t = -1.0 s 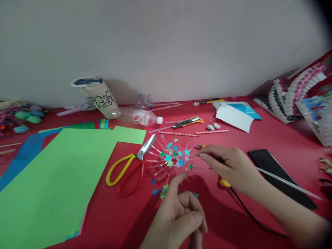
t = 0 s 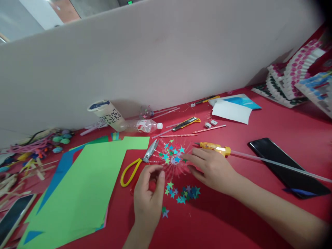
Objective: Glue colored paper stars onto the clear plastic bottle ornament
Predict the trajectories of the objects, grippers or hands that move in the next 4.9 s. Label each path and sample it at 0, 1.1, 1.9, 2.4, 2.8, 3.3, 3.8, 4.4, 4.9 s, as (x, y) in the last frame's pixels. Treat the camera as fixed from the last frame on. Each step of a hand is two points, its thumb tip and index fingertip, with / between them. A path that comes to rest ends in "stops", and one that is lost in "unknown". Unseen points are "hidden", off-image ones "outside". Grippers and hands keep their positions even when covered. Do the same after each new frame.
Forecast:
left hand: (163, 173)/(163, 170) (155, 173)/(156, 169) (156, 174)/(159, 169) (159, 176)/(162, 171) (162, 177)/(165, 172) (160, 175)/(164, 170) (156, 163)/(154, 155) (162, 169)/(162, 162) (177, 168)/(173, 159)

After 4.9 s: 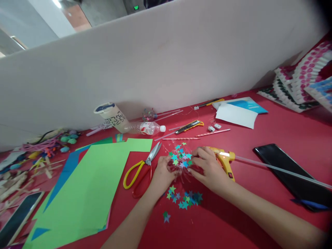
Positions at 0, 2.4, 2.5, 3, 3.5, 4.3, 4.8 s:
green paper star: (190, 163) (195, 169) (193, 169) (189, 168) stops
left hand: (179, 172)/(176, 162) (173, 167)/(172, 160) (177, 171)/(172, 160) (168, 179)/(165, 161) (154, 177)/(156, 164) (164, 189)/(168, 188) (177, 199)/(180, 195)
right hand: (190, 167)/(192, 170) (193, 158)/(192, 144) (194, 159)/(191, 146) (192, 160)/(188, 149) (203, 147)/(201, 143) (204, 179)/(198, 175) (194, 196)/(192, 196)

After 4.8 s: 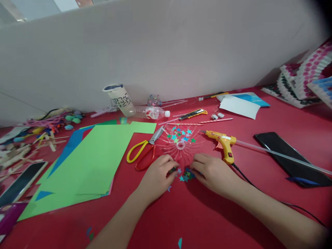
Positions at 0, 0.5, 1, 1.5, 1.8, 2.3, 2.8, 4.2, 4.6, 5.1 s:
yellow hot glue gun: (223, 140) (223, 140) (223, 140) (223, 140) (223, 140) (223, 140) (223, 140) (221, 140) (239, 130) (217, 175)
turquoise paper star: hidden hidden hidden hidden hidden (185, 177) (186, 172) (175, 164) (175, 164) (171, 163)
left hand: (177, 171)/(181, 168) (178, 171)/(181, 169) (174, 165)/(177, 166) (171, 165)/(175, 164) (172, 165)/(175, 166) (182, 175)/(185, 179) (185, 175)/(185, 181) (175, 166)/(174, 172) (173, 165)/(172, 168) (169, 165)/(170, 170)
right hand: (194, 169)/(192, 170) (190, 170)/(188, 170) (181, 173)/(182, 175) (187, 170)/(186, 170) (183, 182)/(184, 180) (189, 175)/(186, 177) (190, 170)/(191, 175) (219, 144)/(227, 149) (227, 146)/(225, 144) (209, 182)/(206, 180)

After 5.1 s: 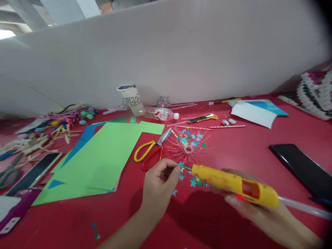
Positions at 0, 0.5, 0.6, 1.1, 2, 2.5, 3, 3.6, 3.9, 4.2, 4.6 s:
yellow hot glue gun: (234, 185) (229, 183) (229, 183) (229, 182) (228, 182) (228, 182) (226, 184) (257, 136) (234, 147) (232, 148) (227, 158)
turquoise paper star: (181, 166) (180, 166) (181, 166) (181, 166) (181, 165) (181, 166) (181, 166) (187, 166) (200, 171) (212, 167) (212, 164)
left hand: (179, 168)/(179, 173) (178, 169)/(179, 173) (178, 169)/(179, 174) (178, 170)/(180, 175) (178, 170)/(180, 175) (178, 169)/(180, 175) (177, 171)/(180, 175) (186, 166)/(185, 171) (197, 170)/(197, 177) (208, 168)/(209, 176) (207, 163)/(208, 171)
right hand: (222, 191)/(217, 188) (216, 192)/(219, 196) (215, 192)/(219, 197) (216, 193)/(219, 199) (216, 193)/(216, 193) (216, 192)/(217, 195) (215, 190)/(218, 194) (247, 142)/(240, 147) (233, 153)/(237, 161) (232, 154)/(237, 157) (223, 169)/(216, 169)

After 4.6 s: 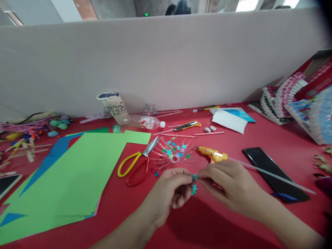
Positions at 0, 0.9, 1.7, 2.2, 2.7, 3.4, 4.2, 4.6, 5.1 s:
turquoise paper star: (195, 178) (187, 156) (186, 159) stops
left hand: (191, 177)/(191, 185) (192, 177)/(182, 159) (191, 176)/(187, 161) (191, 176)/(187, 161) (191, 175)/(186, 161) stops
right hand: (204, 182)/(199, 182) (188, 151)/(190, 156) (186, 155)/(190, 159) (186, 156)/(189, 160) (187, 156)/(188, 158) (188, 159)/(187, 158) (187, 159)/(187, 159) (186, 159)/(187, 159) (187, 161)/(186, 161)

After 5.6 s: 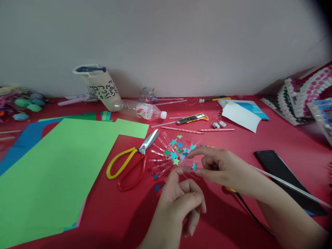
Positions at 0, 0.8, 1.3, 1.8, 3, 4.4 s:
clear plastic bottle ornament with stars: (176, 156) (176, 156) (176, 157) (176, 156) (175, 156) (181, 161)
turquoise paper star: (195, 167) (195, 167) (195, 168) (194, 171) (191, 165) (178, 173)
left hand: (200, 191)/(194, 174) (201, 191)/(194, 169) (200, 190)/(194, 172) (200, 193)/(195, 173) (199, 189)/(189, 168) (177, 192)/(174, 178)
right hand: (196, 171)/(188, 162) (203, 168)/(202, 169) (202, 171)/(196, 169) (198, 171)/(196, 173) (200, 166)/(190, 164) (219, 151)/(228, 160)

